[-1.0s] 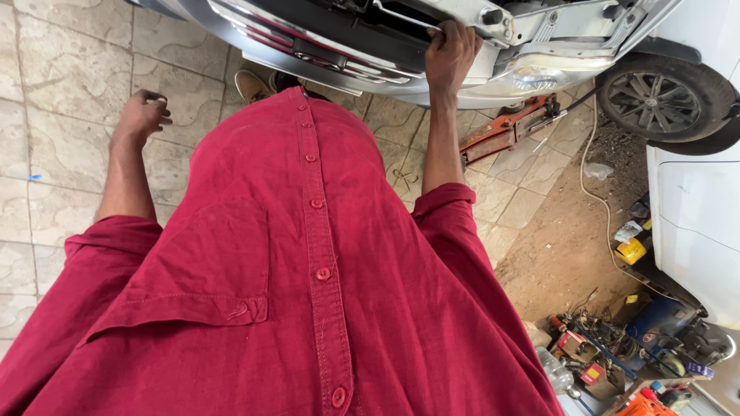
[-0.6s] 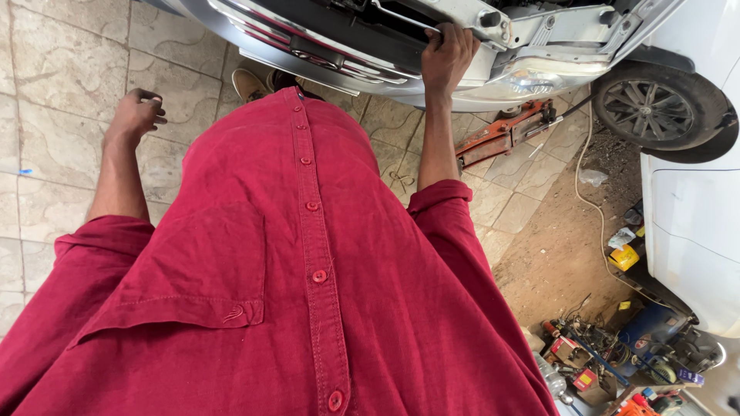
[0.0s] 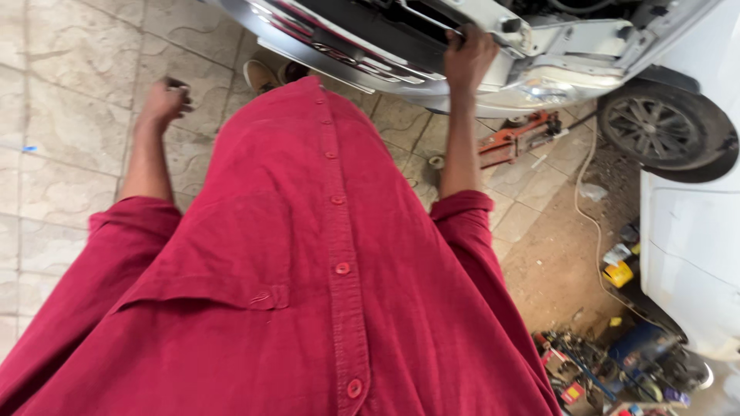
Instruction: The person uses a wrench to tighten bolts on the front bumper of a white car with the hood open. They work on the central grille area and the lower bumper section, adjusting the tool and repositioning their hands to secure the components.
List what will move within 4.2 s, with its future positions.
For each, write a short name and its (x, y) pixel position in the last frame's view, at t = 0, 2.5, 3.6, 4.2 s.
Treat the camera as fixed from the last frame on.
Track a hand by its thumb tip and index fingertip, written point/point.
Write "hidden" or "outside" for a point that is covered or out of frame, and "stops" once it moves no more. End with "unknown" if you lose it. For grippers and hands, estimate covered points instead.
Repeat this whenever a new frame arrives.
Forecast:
silver wrench: (431, 18) (430, 13) (430, 13) (311, 28)
left hand: (184, 89)/(186, 87) (231, 171)/(232, 170) (214, 140)/(213, 141) outside

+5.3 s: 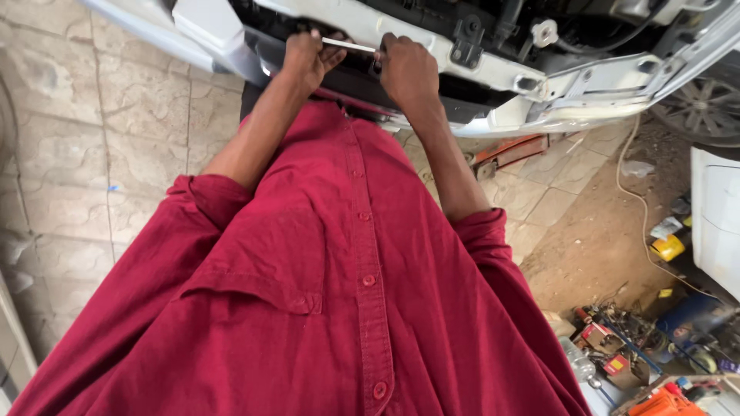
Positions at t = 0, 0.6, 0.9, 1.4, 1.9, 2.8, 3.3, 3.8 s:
silver wrench: (349, 45) (364, 47) (355, 57) (350, 59) (353, 60) (340, 40) outside outside
left hand: (319, 35)/(323, 31) (318, 26)/(331, 33) (318, 27)/(325, 29) (318, 29)/(320, 32) (320, 29)/(319, 33) outside unknown
right hand: (377, 55)/(388, 51) outside (374, 3)/outside (378, 36)/(396, 6) (391, 23)/(400, 12) (355, 86)/(362, 79) (415, 28)/(401, 48) outside

